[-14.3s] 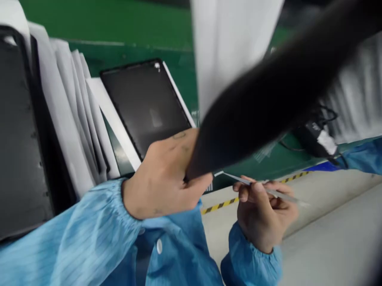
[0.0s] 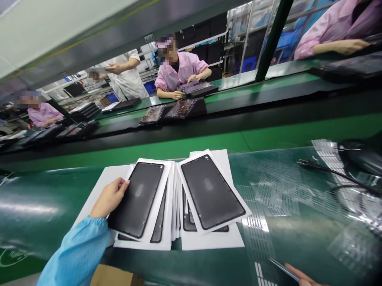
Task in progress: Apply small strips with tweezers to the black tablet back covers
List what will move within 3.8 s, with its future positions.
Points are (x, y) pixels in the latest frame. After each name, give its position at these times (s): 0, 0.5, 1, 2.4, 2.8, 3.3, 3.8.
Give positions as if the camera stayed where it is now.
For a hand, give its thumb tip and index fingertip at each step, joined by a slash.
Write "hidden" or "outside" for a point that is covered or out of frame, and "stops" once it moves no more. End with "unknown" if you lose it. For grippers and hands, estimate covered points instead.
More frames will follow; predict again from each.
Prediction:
black tablet back cover with white sleeve: (138, 199) (181, 199) (238, 199) hidden (259, 221) (263, 218) (262, 217)

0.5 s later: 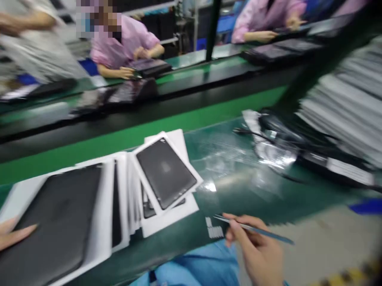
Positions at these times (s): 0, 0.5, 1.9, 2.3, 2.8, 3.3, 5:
metal tweezers: (254, 230) (246, 227) (248, 230) (247, 230) (246, 230) (247, 227) (258, 225)
black tablet back cover with white sleeve: (139, 189) (191, 173) hidden (209, 186) (210, 183) (210, 182) hidden
right hand: (232, 223)/(235, 225) (229, 222)/(231, 224) (228, 225)/(230, 226) (228, 225)/(230, 226) (228, 224)/(230, 225) (232, 223)/(237, 224) (234, 213)/(240, 216)

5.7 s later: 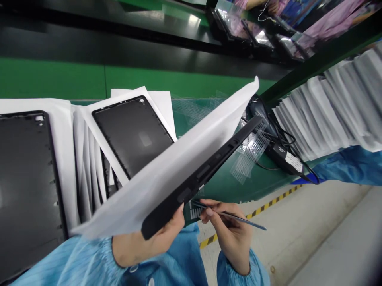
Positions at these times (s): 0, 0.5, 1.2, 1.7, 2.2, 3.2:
metal tweezers: (230, 216) (231, 216) (231, 214) (244, 224) (225, 217) (225, 219)
black tablet back cover with white sleeve: (194, 171) (192, 167) (182, 162) (174, 157) (179, 160) (182, 159)
left hand: (170, 217)/(182, 205) (172, 212)/(182, 201) (171, 204)/(181, 200) (175, 196)/(175, 190) (177, 199)/(175, 196) (178, 199)/(180, 200)
right hand: (209, 213)/(214, 214) (209, 211)/(213, 213) (213, 209)/(218, 212) (223, 215)/(232, 218) (206, 208)/(214, 212) (205, 210)/(212, 213)

